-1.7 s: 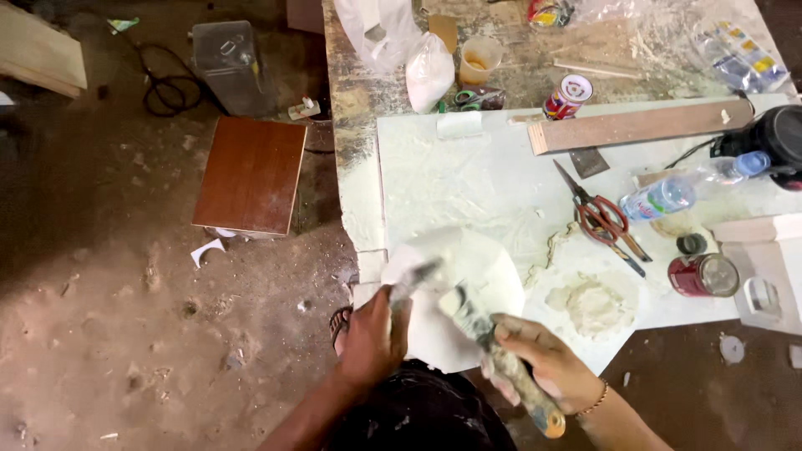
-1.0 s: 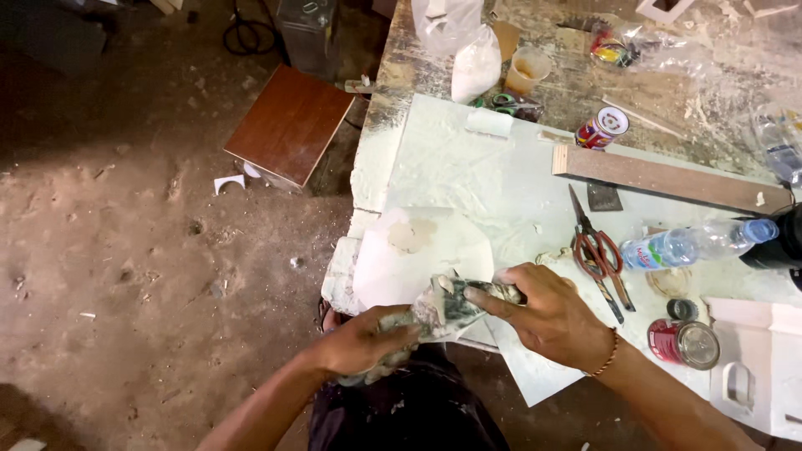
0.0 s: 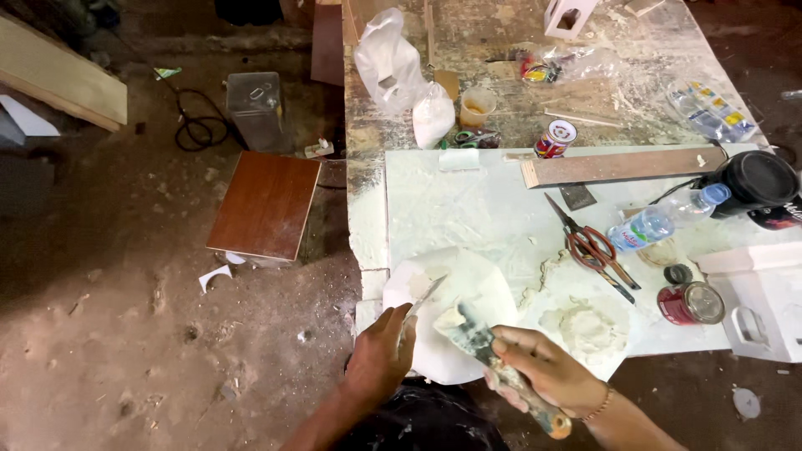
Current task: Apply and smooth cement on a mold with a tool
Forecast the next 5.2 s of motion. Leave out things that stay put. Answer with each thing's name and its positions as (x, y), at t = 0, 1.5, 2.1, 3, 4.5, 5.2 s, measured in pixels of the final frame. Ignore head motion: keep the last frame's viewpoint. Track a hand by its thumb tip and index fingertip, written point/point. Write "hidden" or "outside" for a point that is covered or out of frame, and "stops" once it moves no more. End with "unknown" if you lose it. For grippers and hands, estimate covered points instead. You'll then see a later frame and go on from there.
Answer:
wide putty knife with green handle: (410, 317) (371, 331) (378, 338) (337, 323) (350, 345) (341, 357)
narrow putty knife with wooden handle: (501, 366) (507, 251) (481, 296) (512, 280) (480, 329) (511, 235)
left hand: (409, 326)/(413, 308) (404, 353)/(361, 324) (374, 337)/(382, 354) (325, 312)/(327, 317) (343, 343)/(353, 356) (326, 348)/(341, 347)
right hand: (492, 347)/(488, 370) (502, 260)/(483, 246) (510, 325)/(469, 289) (520, 289)/(484, 283) (538, 366)/(444, 322) (492, 245)/(493, 254)

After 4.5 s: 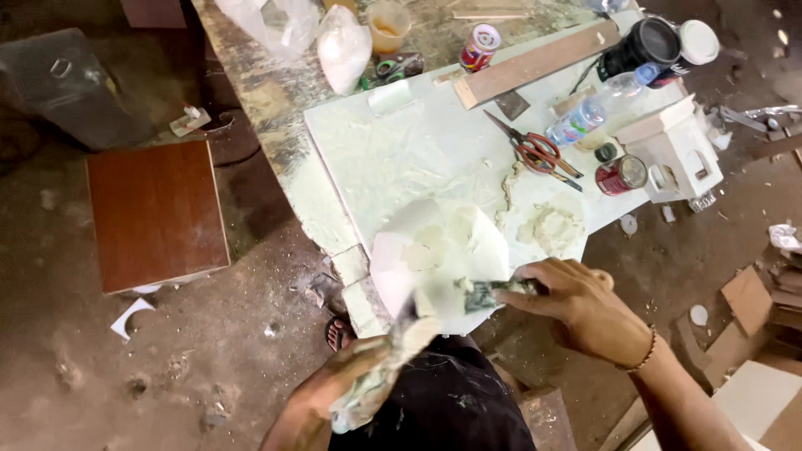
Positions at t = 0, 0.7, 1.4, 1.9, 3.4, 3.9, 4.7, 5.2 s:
wide putty knife with green handle: (391, 355) (375, 364) (372, 366) (378, 345) (358, 334) (419, 356) (363, 367) (349, 358)
narrow putty knife with wooden handle: (524, 289) (497, 175) (487, 199) (540, 256) (498, 224) (505, 335) (505, 222) (542, 245)
left hand: (383, 356)/(400, 364) (363, 366)/(363, 350) (360, 366)/(362, 349) (365, 347)/(374, 331) (351, 333)/(343, 323) (417, 358)/(429, 341) (358, 368)/(350, 350) (346, 358)/(361, 339)
right hand: (584, 301)/(493, 300) (483, 192)/(481, 199) (463, 223)/(468, 218) (543, 260)/(539, 269) (502, 240)/(471, 218) (503, 331)/(516, 338) (529, 236)/(482, 216) (556, 257)/(515, 240)

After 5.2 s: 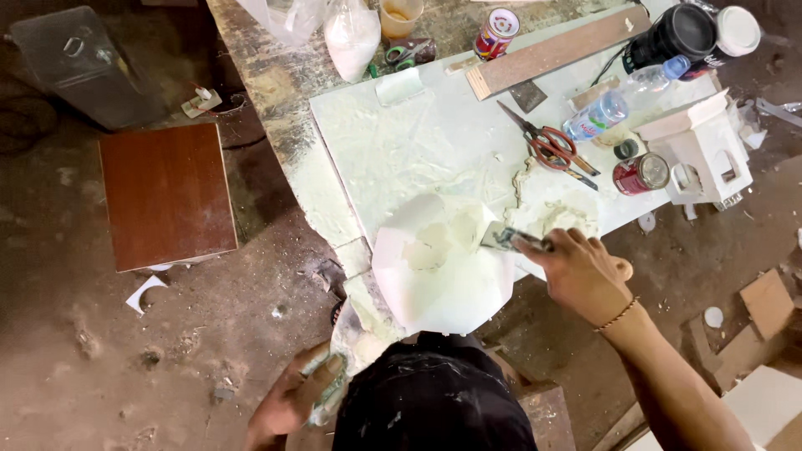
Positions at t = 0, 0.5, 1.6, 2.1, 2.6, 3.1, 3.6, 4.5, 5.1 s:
wide putty knife with green handle: (341, 360) (323, 361) (399, 349) (412, 366) (457, 390) (468, 417) (421, 391) (326, 352) (384, 312)
narrow putty knife with wooden handle: (545, 249) (500, 228) (493, 403) (567, 367) (572, 264) (544, 256) (516, 250) (501, 237) (501, 359)
left hand: (337, 359)/(355, 341) (318, 360)/(307, 341) (395, 347)/(416, 330) (415, 362)/(422, 340) (463, 384)/(457, 363) (480, 424)/(444, 423) (430, 404)/(406, 385) (324, 362)/(336, 361) (385, 299)/(393, 289)
right hand: (559, 262)/(518, 243) (530, 241)/(475, 224) (487, 383)/(460, 369) (578, 370)/(541, 360) (580, 271)/(558, 262) (564, 274)/(527, 252) (537, 279)/(506, 244) (518, 262)/(489, 220) (503, 339)/(474, 318)

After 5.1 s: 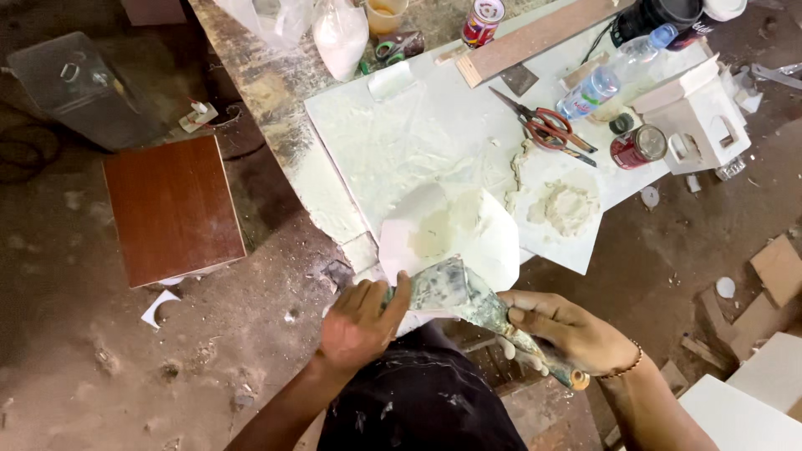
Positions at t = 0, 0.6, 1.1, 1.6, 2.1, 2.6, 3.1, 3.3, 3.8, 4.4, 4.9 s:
wide putty knife with green handle: (399, 298) (363, 323) (375, 285) (356, 304) (352, 307) (381, 338) (332, 339) (341, 334) (346, 329) (341, 326) (337, 330)
narrow putty knife with wooden handle: (516, 336) (547, 233) (505, 232) (532, 255) (500, 218) (478, 294) (527, 256) (487, 215) (520, 259) (496, 264) (512, 276)
left hand: (399, 286)/(406, 274) (393, 326)/(366, 325) (421, 301)/(374, 276) (395, 315)/(360, 296) (386, 315)/(333, 300) (372, 334)/(380, 323) (327, 344)/(324, 332) (334, 335)/(329, 325) (344, 331)/(337, 321) (335, 325)/(329, 317) (329, 331)/(326, 322)
right hand: (517, 315)/(487, 298) (571, 251)/(528, 226) (493, 240)/(495, 235) (575, 287)/(519, 250) (502, 220)/(469, 206) (503, 311)/(454, 290) (538, 263)/(504, 248) (503, 228)/(468, 206) (542, 283)/(501, 254) (513, 308)/(487, 247) (543, 313)/(499, 270)

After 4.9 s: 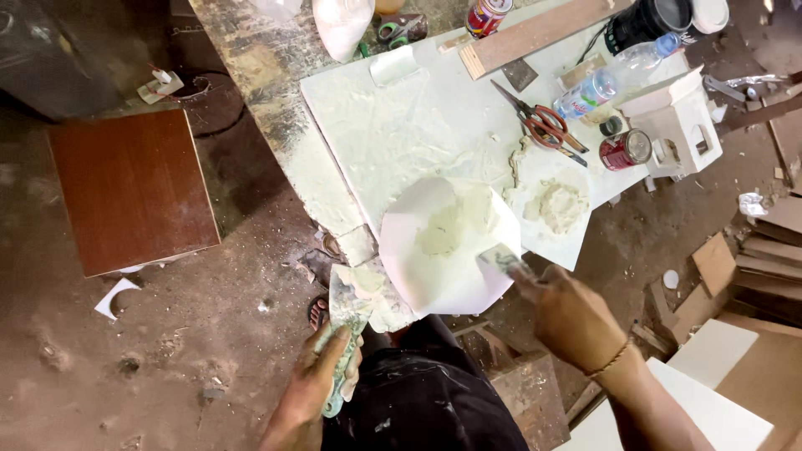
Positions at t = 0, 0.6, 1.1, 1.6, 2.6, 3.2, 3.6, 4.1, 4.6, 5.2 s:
wide putty knife with green handle: (347, 328) (362, 320) (357, 320) (474, 306) (382, 305) (338, 316) (321, 322) (319, 343) (317, 349) (328, 343)
narrow putty knife with wooden handle: (526, 276) (512, 223) (551, 222) (570, 244) (534, 173) (546, 254) (524, 204) (505, 213) (496, 240) (504, 240)
left hand: (343, 331)/(332, 319) (363, 322)/(350, 306) (361, 322)/(336, 314) (478, 308)/(451, 286) (379, 310)/(394, 323) (341, 315)/(344, 340) (322, 324)/(302, 306) (320, 341)/(337, 346) (315, 356)/(299, 338) (329, 352)/(308, 331)
right hand: (558, 312)/(512, 269) (521, 237)/(494, 217) (568, 235)/(531, 219) (574, 224)/(594, 228) (544, 187)/(523, 171) (529, 270)/(539, 253) (547, 213)/(536, 220) (526, 235)/(489, 199) (498, 263)/(488, 229) (508, 258)/(492, 233)

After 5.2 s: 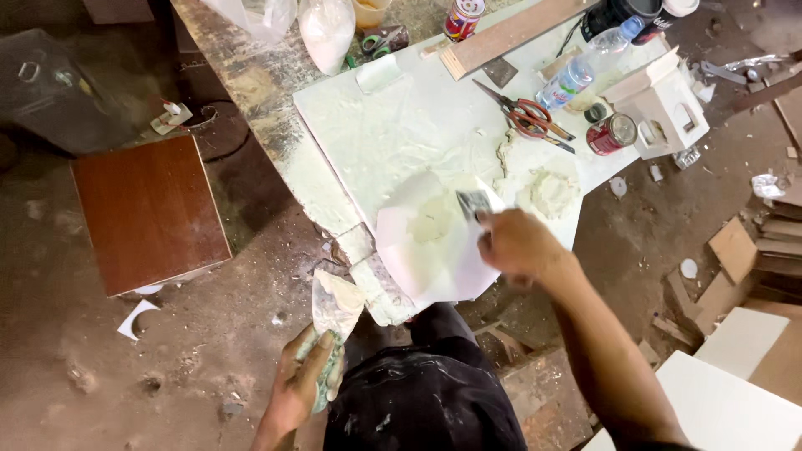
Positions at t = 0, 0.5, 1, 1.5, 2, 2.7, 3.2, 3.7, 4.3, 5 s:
wide putty knife with green handle: (328, 335) (328, 343) (336, 345) (326, 339) (319, 339) (369, 319) (340, 277) (358, 289) (329, 314) (321, 338)
narrow putty knife with wooden handle: (486, 223) (464, 218) (477, 231) (485, 266) (484, 207) (490, 269) (511, 238) (482, 169) (488, 178) (503, 271)
left hand: (327, 340)/(310, 327) (327, 345)/(311, 333) (334, 346)/(316, 333) (328, 337)/(340, 343) (320, 340)/(304, 329) (368, 321)/(378, 307) (336, 279)/(354, 297) (355, 291)/(366, 287) (323, 317)/(321, 303) (316, 339)/(315, 325)
right hand: (491, 239)/(475, 219) (460, 220)/(457, 208) (471, 231)/(468, 217) (477, 278)/(478, 256) (507, 229)/(470, 199) (508, 289)/(478, 250) (517, 253)/(498, 223) (513, 169)/(497, 182) (499, 191)/(493, 199) (506, 284)/(491, 277)

